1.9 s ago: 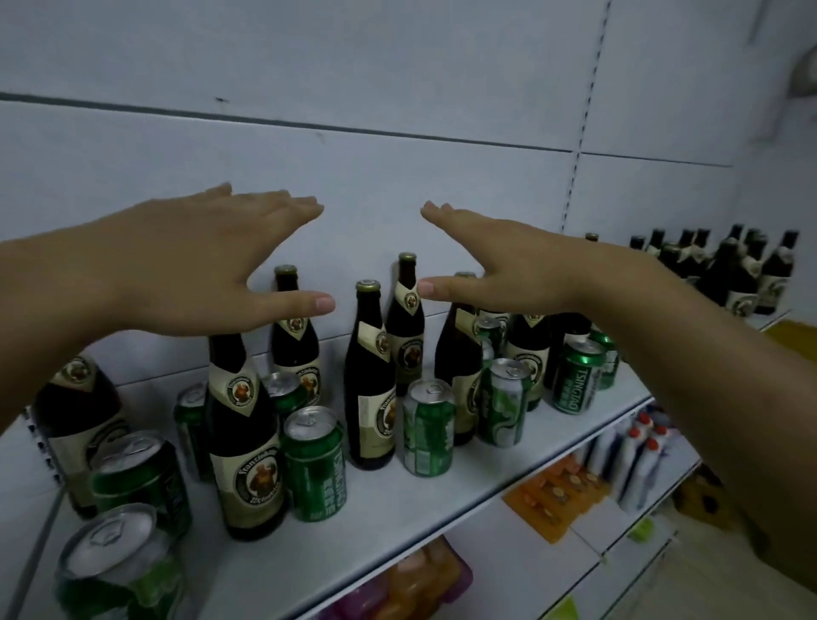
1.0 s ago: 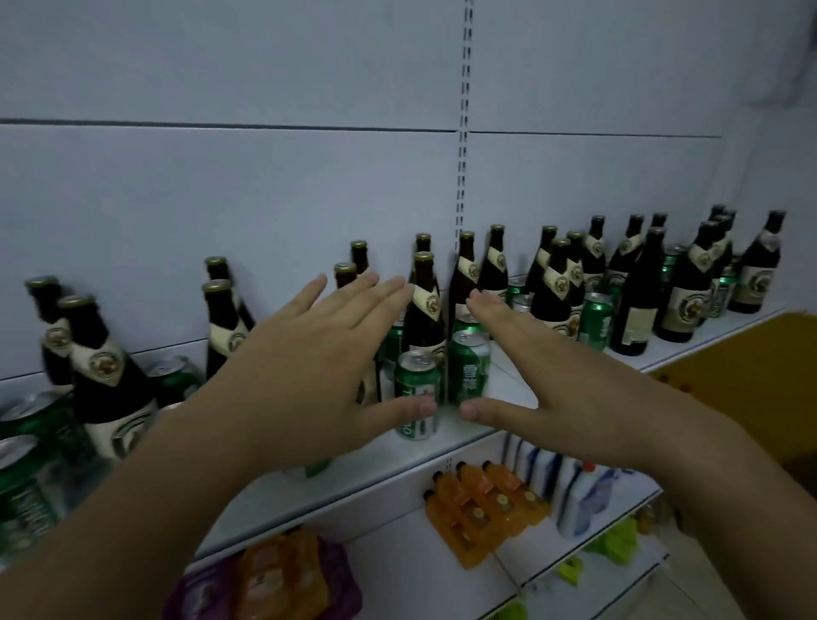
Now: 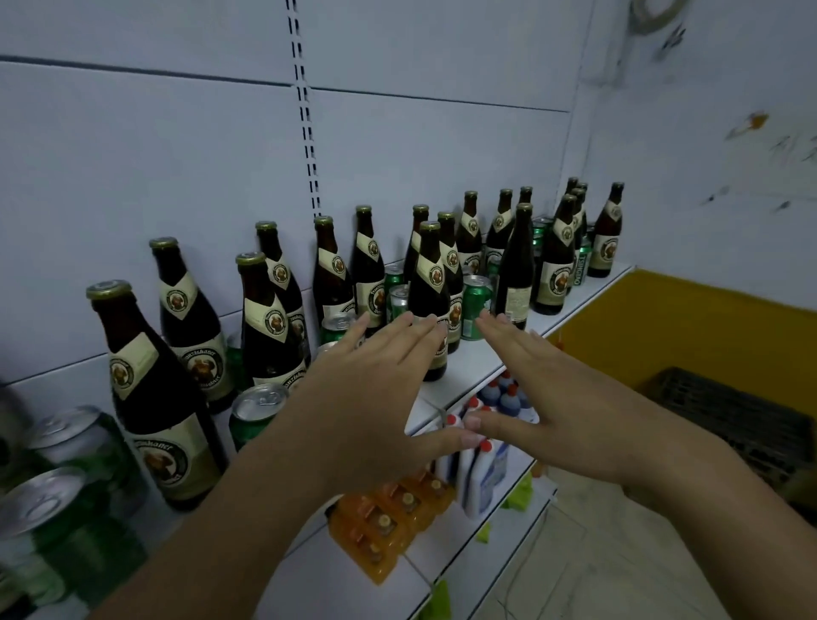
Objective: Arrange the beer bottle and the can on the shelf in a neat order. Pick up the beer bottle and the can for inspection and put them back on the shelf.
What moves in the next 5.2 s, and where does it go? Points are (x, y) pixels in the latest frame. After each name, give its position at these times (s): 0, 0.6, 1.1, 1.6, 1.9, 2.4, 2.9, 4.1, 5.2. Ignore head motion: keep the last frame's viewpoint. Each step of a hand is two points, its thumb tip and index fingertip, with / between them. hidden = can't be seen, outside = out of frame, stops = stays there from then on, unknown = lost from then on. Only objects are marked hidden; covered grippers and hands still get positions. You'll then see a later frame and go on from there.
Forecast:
brown beer bottle with cream label: (608, 234) (608, 234) (608, 234) (608, 234) (608, 234) (608, 234) (608, 234) (605, 233) (677, 222)
brown beer bottle with cream label: (574, 236) (574, 236) (574, 236) (574, 236) (574, 236) (574, 236) (574, 236) (577, 232) (669, 240)
left hand: (483, 431)/(449, 312) (451, 410)/(390, 314) (305, 499)/(235, 375) (454, 415)/(398, 306) (634, 374)/(583, 287) (715, 321)/(670, 262) (696, 261)/(670, 221) (585, 207)/(575, 211) (682, 201)/(668, 207)
right hand: (470, 420)/(475, 305) (458, 400)/(422, 299) (303, 473)/(261, 352) (455, 405)/(425, 300) (638, 370)/(619, 279) (714, 317)/(707, 255) (695, 259)/(696, 218) (611, 230)/(606, 209) (701, 211)/(679, 200)

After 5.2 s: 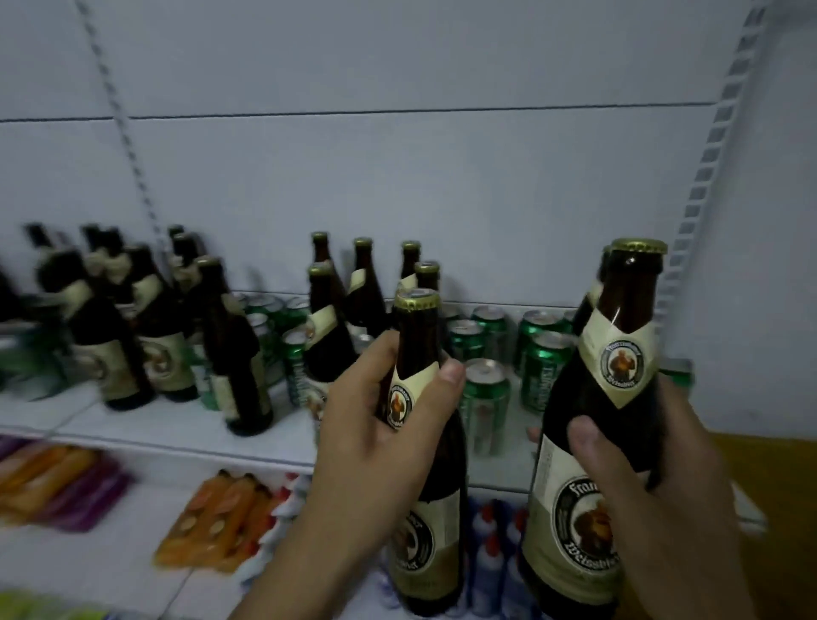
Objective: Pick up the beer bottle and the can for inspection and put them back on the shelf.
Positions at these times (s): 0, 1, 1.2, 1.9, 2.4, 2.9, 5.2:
brown beer bottle with cream label: (600, 441) outside outside outside outside outside outside
brown beer bottle with cream label: (424, 458) outside outside outside outside outside outside
left hand: (460, 366)/(461, 369) outside outside outside outside outside outside
right hand: (596, 445)/(593, 372) outside outside outside outside outside outside

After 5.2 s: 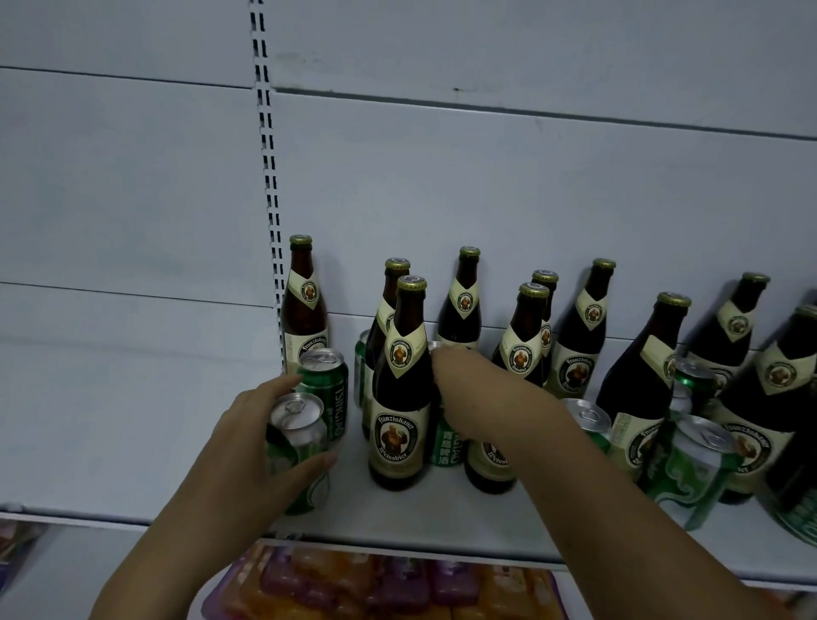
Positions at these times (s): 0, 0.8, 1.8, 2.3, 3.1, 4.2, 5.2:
green and silver Sprite can: (299, 450) (305, 448) (303, 414) (308, 385) (537, 548) outside outside
green Tsingtao beer can: (447, 426) (446, 425) (456, 379) (511, 321) (677, 594) outside outside
left hand: (329, 464)/(304, 380) (331, 461)/(313, 390) (330, 428)/(301, 350) (349, 404)/(310, 313) (597, 619)/(561, 470) outside outside
right hand: (445, 385)/(440, 373) (445, 397)/(433, 374) (446, 380)/(444, 332) (478, 326)/(487, 187) (684, 613)/(696, 515) unknown

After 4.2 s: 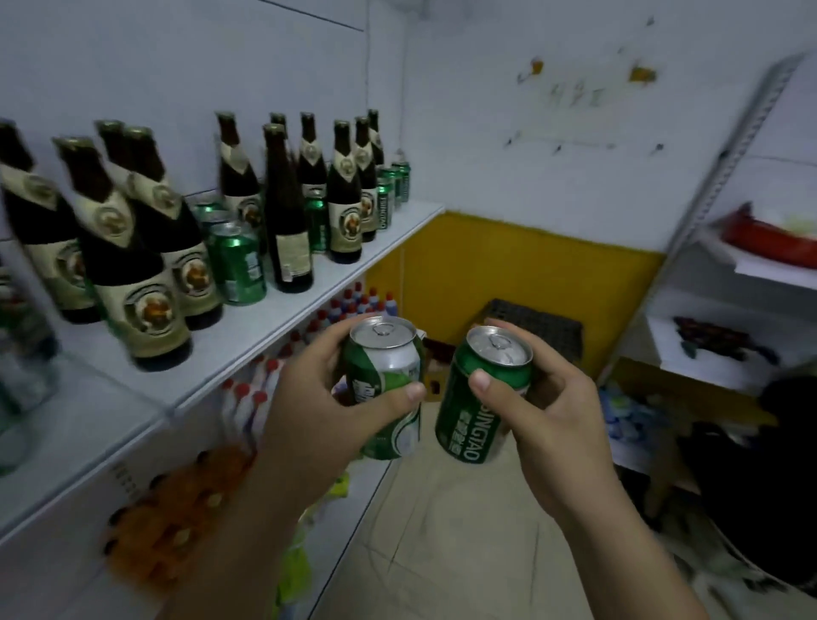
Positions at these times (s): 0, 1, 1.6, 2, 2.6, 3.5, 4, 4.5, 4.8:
green and silver Sprite can: (383, 386) (462, 207) (429, 189) (422, 188) (423, 196) (297, 258) (265, 269) (265, 262) (277, 251)
green Tsingtao beer can: (483, 394) (492, 245) (425, 205) (403, 203) stops
left hand: (427, 400)/(388, 328) (479, 208)/(464, 184) (443, 187)/(426, 167) (436, 189)/(416, 168) (431, 194)/(412, 178) (308, 249)/(269, 235) (278, 261)/(229, 245) (282, 257)/(218, 241) (341, 181)/(296, 154)
right hand: (466, 383)/(485, 330) (502, 203)/(502, 190) (430, 175)/(430, 165) (413, 177)/(411, 163) (426, 169)/(417, 154) (383, 241)/(355, 239) (361, 253)/(341, 247) (369, 251)/(340, 235) (390, 190)/(369, 174)

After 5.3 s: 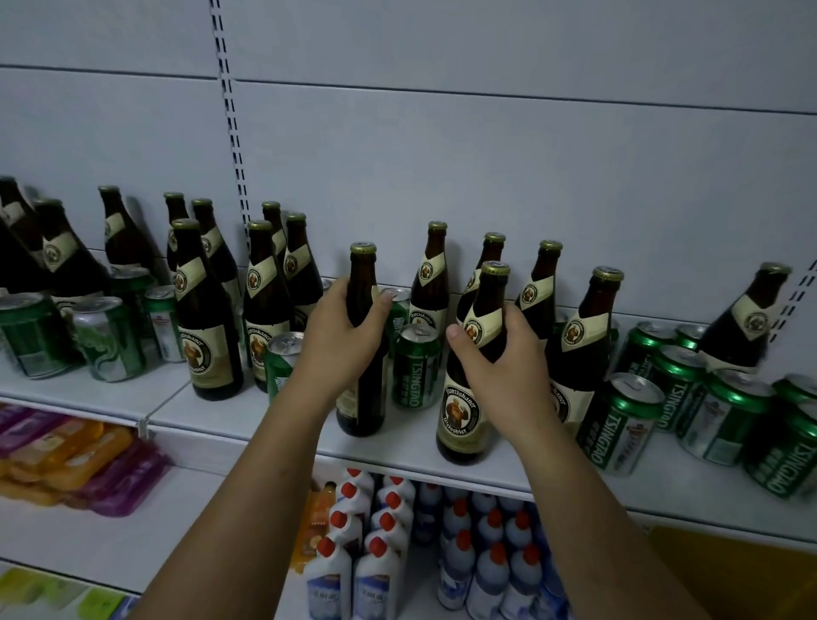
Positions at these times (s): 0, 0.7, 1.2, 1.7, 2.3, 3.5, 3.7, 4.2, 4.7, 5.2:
brown beer bottle with cream label: (363, 345) (313, 433) outside outside outside outside outside outside outside outside
brown beer bottle with cream label: (474, 368) (444, 415) (102, 495) outside outside outside outside outside outside outside
left hand: (389, 289)/(378, 299) (375, 349)/(351, 360) outside outside outside outside outside outside outside outside
right hand: (453, 328)/(465, 311) (413, 370)/(428, 364) outside/(30, 455) outside outside outside outside outside outside outside

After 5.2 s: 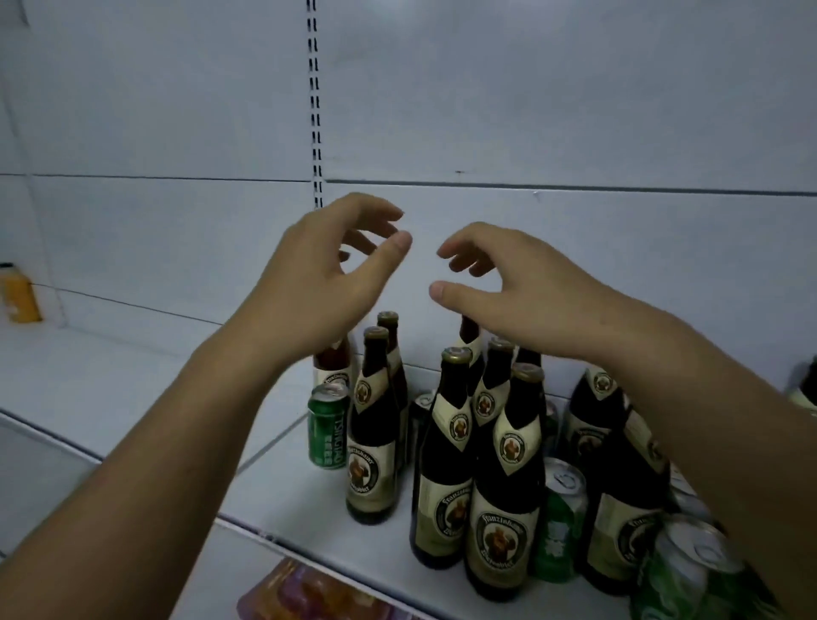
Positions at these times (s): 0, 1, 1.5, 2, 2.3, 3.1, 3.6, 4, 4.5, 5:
green Tsingtao beer can: (328, 426) (317, 415) (313, 401) (308, 385) (293, 290) (354, 308) outside hidden hidden hidden
green Tsingtao beer can: (421, 424) hidden hidden (440, 395) (431, 312) (529, 348) hidden hidden hidden hidden
left hand: (405, 228)/(404, 208) (336, 409)/(364, 377) unknown

